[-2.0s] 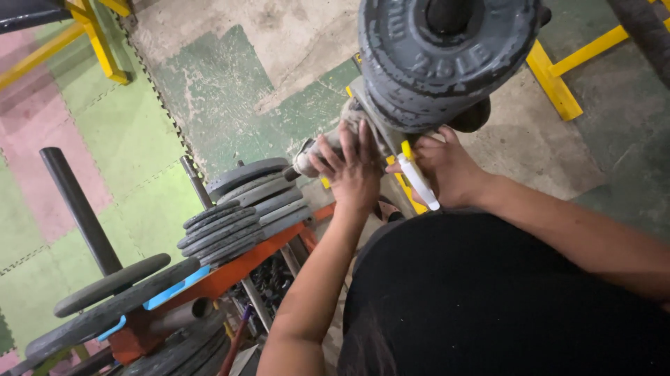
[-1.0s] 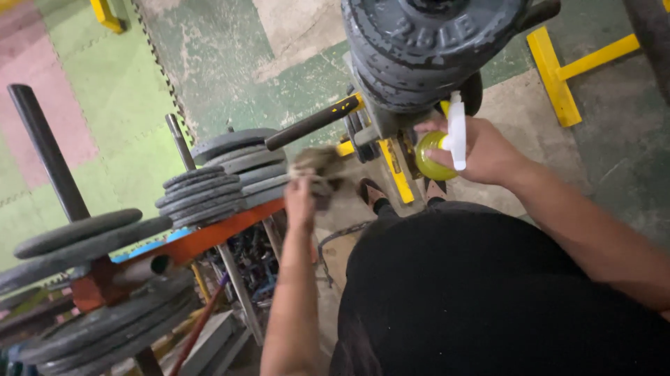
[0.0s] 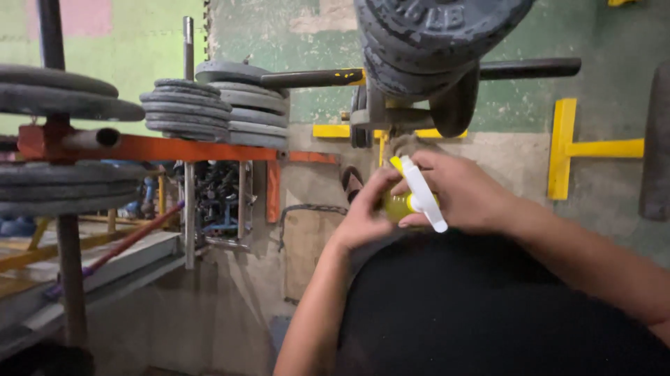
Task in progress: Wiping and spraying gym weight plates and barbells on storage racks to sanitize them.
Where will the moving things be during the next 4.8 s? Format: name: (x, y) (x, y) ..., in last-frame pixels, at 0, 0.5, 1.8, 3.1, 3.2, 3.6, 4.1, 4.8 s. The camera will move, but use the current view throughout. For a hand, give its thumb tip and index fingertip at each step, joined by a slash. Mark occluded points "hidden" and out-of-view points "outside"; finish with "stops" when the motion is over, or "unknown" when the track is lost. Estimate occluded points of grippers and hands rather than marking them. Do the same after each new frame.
yellow spray bottle with white trigger head: (410, 200) (394, 219) (362, 132) stops
dirty beige cleaning rag: (404, 149) (422, 199) (390, 142) (391, 192) (399, 188) (402, 137) (400, 138) (426, 151)
left hand: (398, 215)/(401, 172) (410, 231)/(403, 199) (366, 144)/(376, 120) (367, 135)/(376, 117) (366, 133)/(375, 117) (366, 133)/(375, 117) (367, 136)/(374, 114) (367, 139)/(374, 122)
right hand: (407, 227)/(397, 191) (420, 197)/(394, 165) (385, 138)/(398, 128) (404, 185)/(399, 183) (409, 187)/(407, 188) (415, 122)/(418, 114) (419, 120)/(421, 107) (450, 124)/(441, 126)

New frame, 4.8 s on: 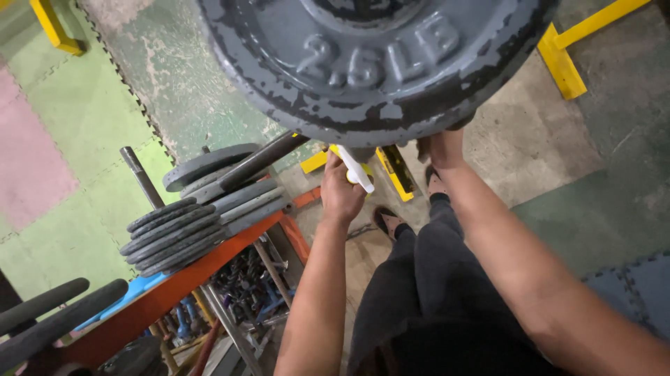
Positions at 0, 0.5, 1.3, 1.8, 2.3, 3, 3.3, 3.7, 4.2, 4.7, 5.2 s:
yellow spray bottle with white trigger head: (356, 173) (361, 204) (485, 161) (489, 129) (496, 116) (498, 115) (494, 114) (493, 116) (493, 114) (486, 117) (497, 110)
dirty beige cleaning rag: (425, 148) (508, 118) (604, 15) (496, 10) outside (457, 53) (475, 25) (490, 13) outside outside outside
left hand: (367, 178)/(363, 157) (376, 207)/(358, 167) (510, 166)/(507, 114) (520, 126)/(445, 80) (518, 109)/(473, 63) (516, 108)/(481, 63) (515, 106)/(476, 61) (514, 107)/(476, 62) (517, 104)/(479, 65) (511, 111)/(474, 84) (515, 112)/(492, 63)
right hand: (433, 111)/(425, 117) (543, 102)/(522, 87) (625, 11)/outside (438, 73)/(425, 39) (500, 16)/outside (444, 61)/(437, 55) (482, 48)/(485, 30) (492, 29)/(494, 3) (493, 9)/outside (475, 2)/outside (356, 9)/(356, 12)

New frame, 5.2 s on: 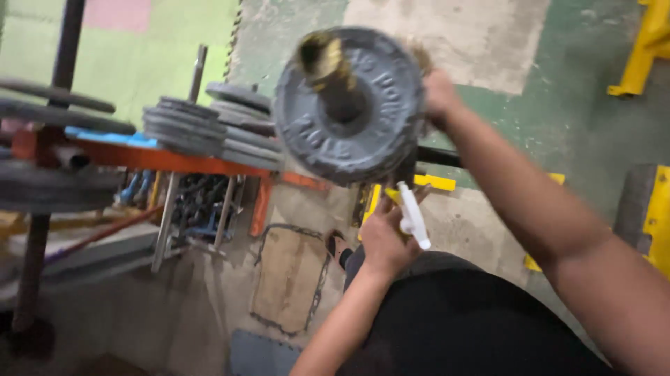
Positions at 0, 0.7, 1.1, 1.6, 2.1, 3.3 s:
right hand: (407, 84)/(408, 85) (422, 119)/(412, 105) (412, 90)/(401, 82) (418, 88)/(403, 87) (415, 89)/(405, 88) (422, 215)/(406, 218)

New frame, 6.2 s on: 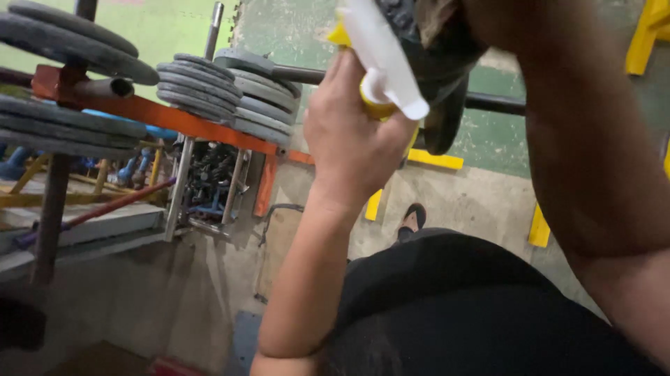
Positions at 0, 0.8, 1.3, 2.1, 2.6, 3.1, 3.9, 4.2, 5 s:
yellow spray bottle with white trigger head: (381, 81) (392, 127) (233, 269) (171, 333) (81, 305) (89, 269) (69, 260) (53, 226) (47, 217)
dirty beige cleaning rag: hidden (503, 34) (413, 96) (234, 219) (127, 211) (136, 188) (182, 147) (179, 152) (161, 158)
left hand: (413, 93)/(383, 60) (405, 161)/(375, 118) (258, 271)/(245, 241) (180, 316)/(172, 301) (100, 283)/(51, 274) (113, 256)/(92, 233) (91, 261)/(88, 230) (76, 231)/(70, 196) (67, 218)/(79, 188)

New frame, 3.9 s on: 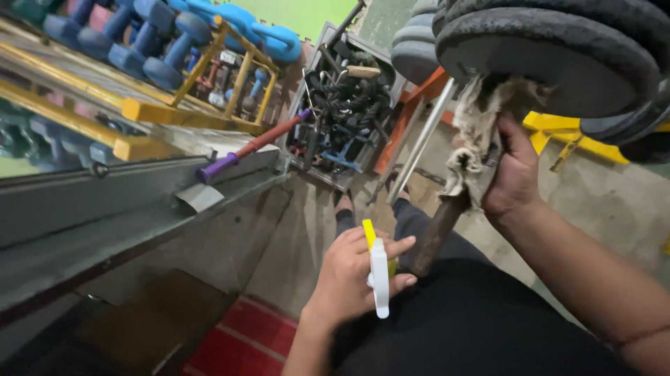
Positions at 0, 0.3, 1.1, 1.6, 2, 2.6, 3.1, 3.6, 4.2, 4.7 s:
yellow spray bottle with white trigger head: (380, 272) (380, 229) (369, 213) (363, 217) (379, 223) (377, 225) (387, 222) (401, 241) (356, 208) (357, 216)
dirty beige cleaning rag: (479, 134) (502, 147) (477, 150) (479, 114) (449, 211) (475, 125) (480, 179) (438, 237) (417, 221) (436, 185)
left hand: (414, 281)/(411, 239) (415, 245)/(416, 195) (399, 222)/(408, 180) (391, 223)/(399, 188) (407, 230)/(411, 203) (404, 230)/(411, 203) (417, 226)/(423, 203) (426, 261)/(441, 213) (372, 215)/(378, 195) (373, 224)/(375, 205)
right hand: (509, 116)/(479, 108) (545, 135)/(499, 134) (438, 181)/(509, 157) (524, 104)/(493, 100) (455, 210)/(463, 187) (495, 91)/(506, 92) (520, 165)/(478, 149) (436, 242)/(427, 231) (423, 216)/(425, 209) (442, 194)/(453, 184)

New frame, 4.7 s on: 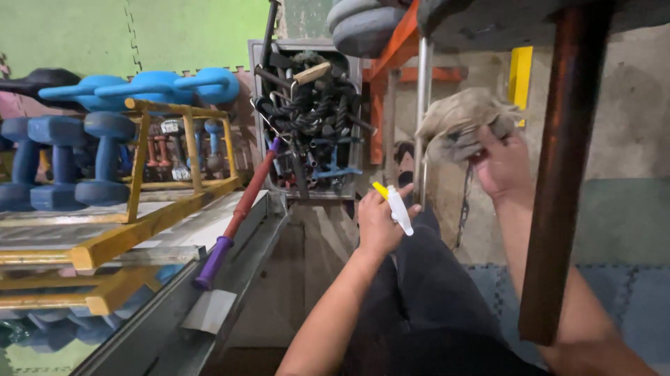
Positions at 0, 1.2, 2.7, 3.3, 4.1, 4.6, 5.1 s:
yellow spray bottle with white trigger head: (396, 209) (388, 181) (373, 186) (381, 188) (377, 195) (383, 200) (390, 206)
dirty beige cleaning rag: (465, 123) (477, 143) (407, 148) (409, 127) (407, 169) (409, 124) (400, 76)
left hand: (419, 208)/(410, 186) (409, 177)/(395, 153) (392, 180)/(372, 162) (402, 182)/(386, 165) (398, 183)/(380, 168) (402, 188)/(384, 171) (408, 193)/(396, 180)
right hand: (479, 131)/(484, 111) (474, 158)/(467, 156) (427, 137)/(407, 141) (405, 137)/(437, 101) (424, 166)/(406, 170) (401, 133)/(433, 99) (407, 67)/(428, 49)

